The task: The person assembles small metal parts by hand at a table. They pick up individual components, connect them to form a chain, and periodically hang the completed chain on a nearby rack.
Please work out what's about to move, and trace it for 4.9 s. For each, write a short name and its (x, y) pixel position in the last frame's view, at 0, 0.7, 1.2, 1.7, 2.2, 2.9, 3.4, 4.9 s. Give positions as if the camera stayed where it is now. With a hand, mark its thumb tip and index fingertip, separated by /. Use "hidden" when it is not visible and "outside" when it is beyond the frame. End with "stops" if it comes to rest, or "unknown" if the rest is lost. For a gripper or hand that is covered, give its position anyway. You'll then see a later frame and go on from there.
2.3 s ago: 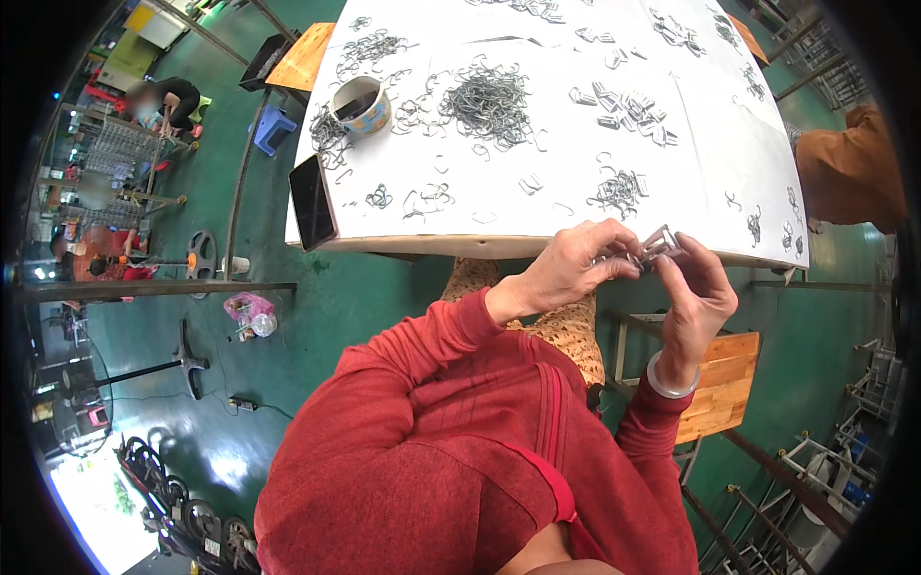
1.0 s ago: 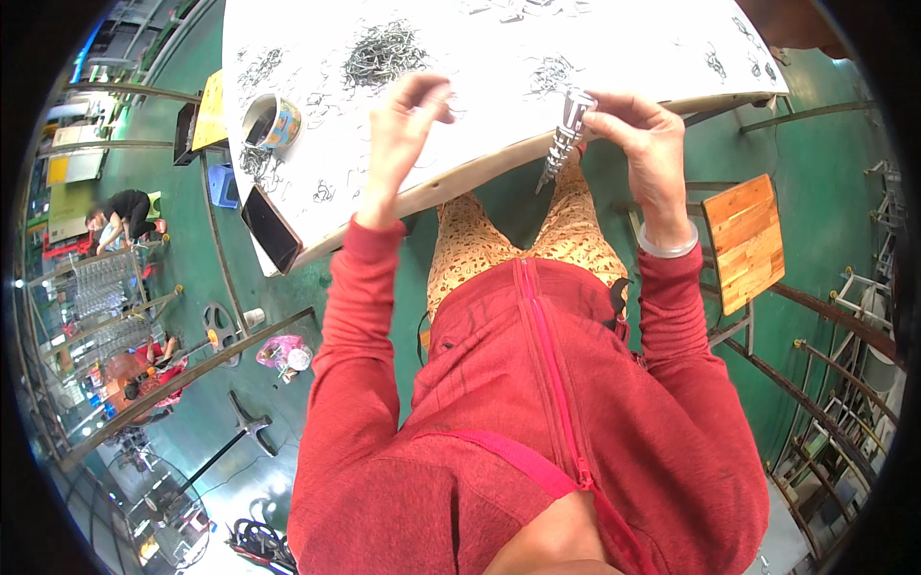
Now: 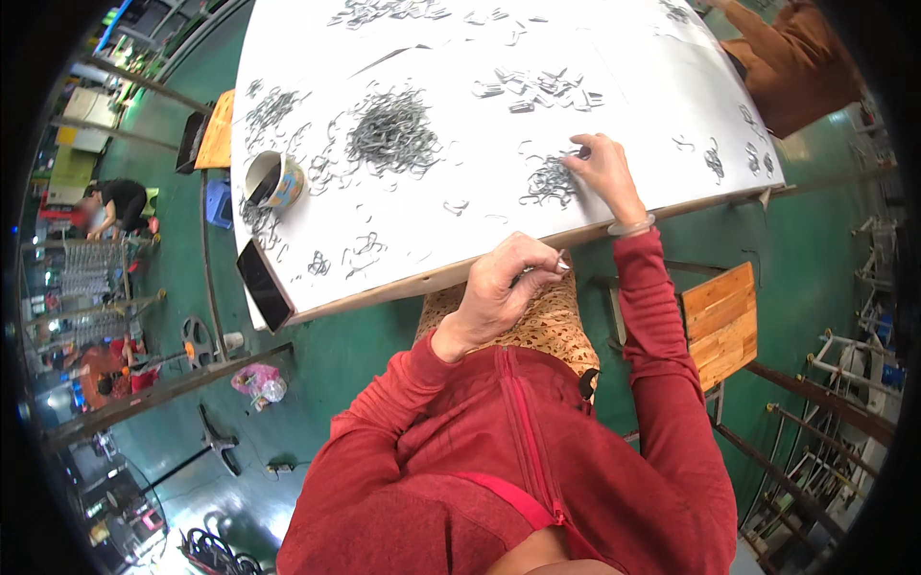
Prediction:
long chain of silver metal buckles and hooks: (561, 264) (578, 251) (547, 281) (538, 280) (531, 283) (549, 291) (551, 264) (511, 273)
small silver metal buckle: hidden hidden hidden hidden hidden (585, 94) (578, 212) hidden
left hand: (552, 273)/(552, 266) (561, 266)/(564, 254) (381, 191)/(384, 182) (482, 206)/(486, 194) (546, 262)/(549, 246) (532, 298)/(541, 294) (550, 272)/(548, 255) (486, 240)/(496, 229)
right hand: (576, 156)/(579, 140) (595, 249)/(605, 221) (595, 273)/(598, 246) (576, 256)/(572, 232) (565, 266)/(560, 242) (594, 102)/(587, 88) (585, 217)/(579, 181) (545, 253)/(541, 227)

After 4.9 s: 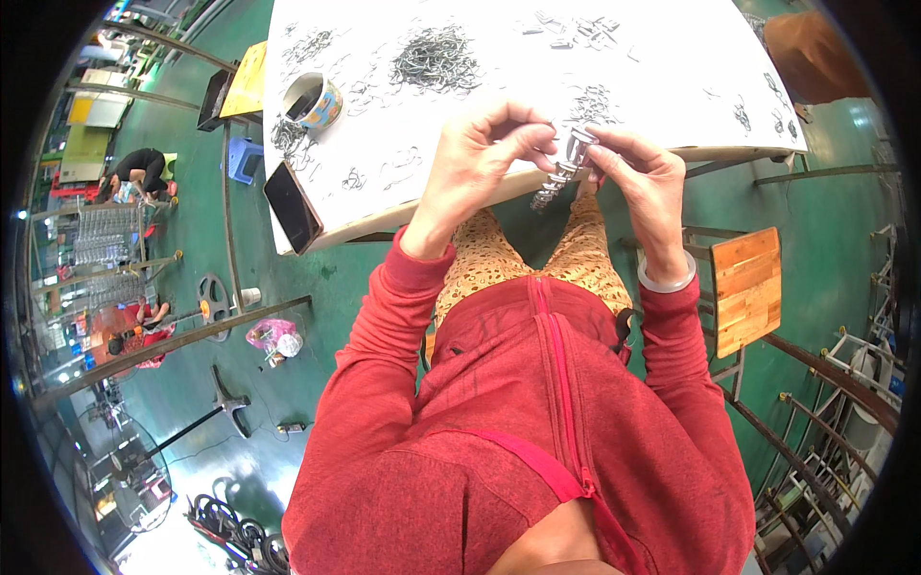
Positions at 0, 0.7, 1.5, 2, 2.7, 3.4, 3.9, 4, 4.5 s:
long chain of silver metal buckles and hooks: (561, 168) (603, 196) (806, 480) outside outside hidden hidden hidden hidden
left hand: (539, 128)/(547, 123) (635, 150)/(628, 139) (717, 212)/(708, 212) (621, 175)/(626, 174) (617, 175)/(625, 171) (498, 202)/(485, 187) (451, 101)/(441, 102) (454, 99)/(443, 100) (405, 92)/(406, 84)
right hand: (594, 151)/(589, 128) (644, 174)/(640, 149) unknown

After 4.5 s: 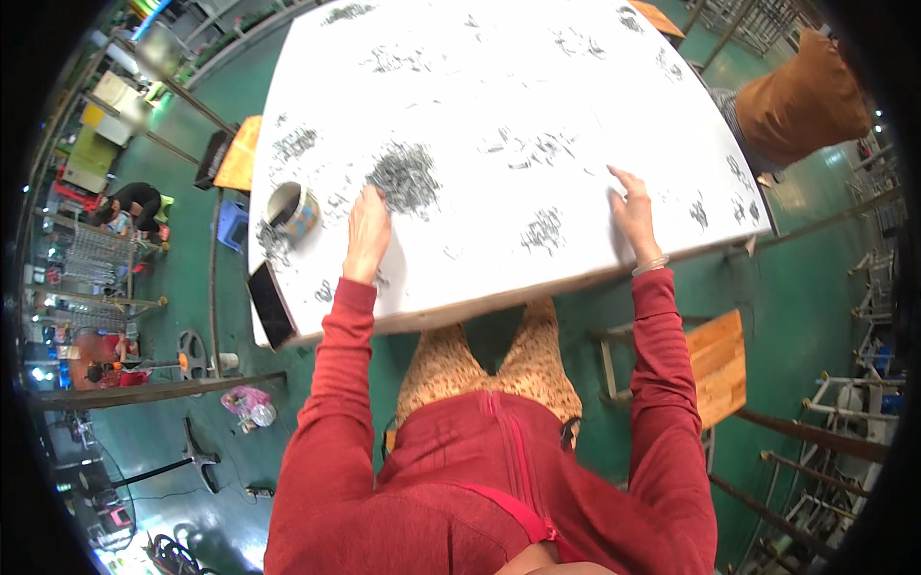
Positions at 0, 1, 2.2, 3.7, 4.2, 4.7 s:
short chain of silver metal buckles and hooks: hidden (549, 265) (521, 252) (559, 300) (527, 326) (530, 323)
left hand: (375, 209)/(377, 201) (538, 268)/(540, 261) (513, 305)/(510, 297) (428, 215)/(424, 213) (472, 270)/(481, 268) (518, 328)/(527, 319)
right hand: (616, 188)/(610, 167) (554, 278)/(553, 256) (539, 241)/(541, 216) (574, 298)/(583, 277) (543, 329)/(546, 311) (554, 317)/(552, 301)

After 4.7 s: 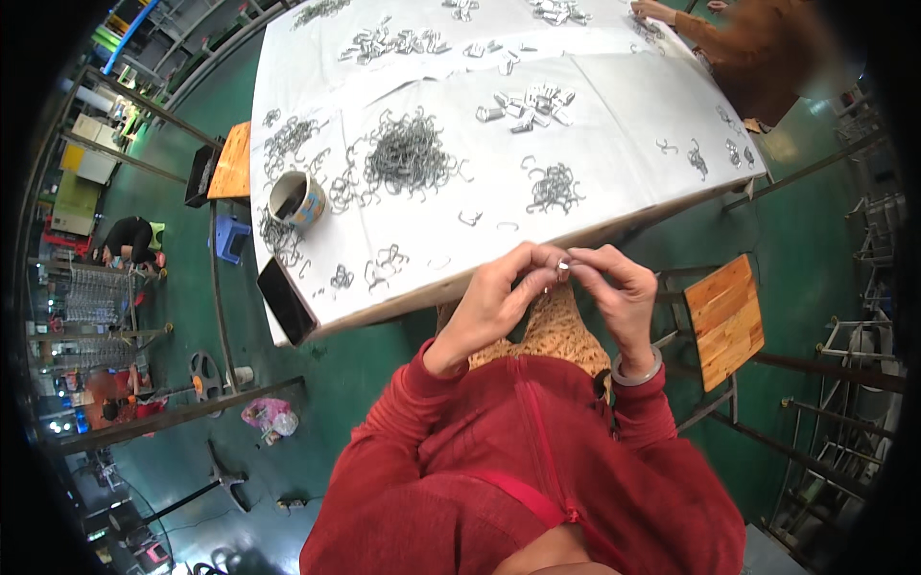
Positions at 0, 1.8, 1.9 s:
left hand: (551, 274)/(558, 265) (420, 194)/(421, 191) (420, 188)/(420, 185)

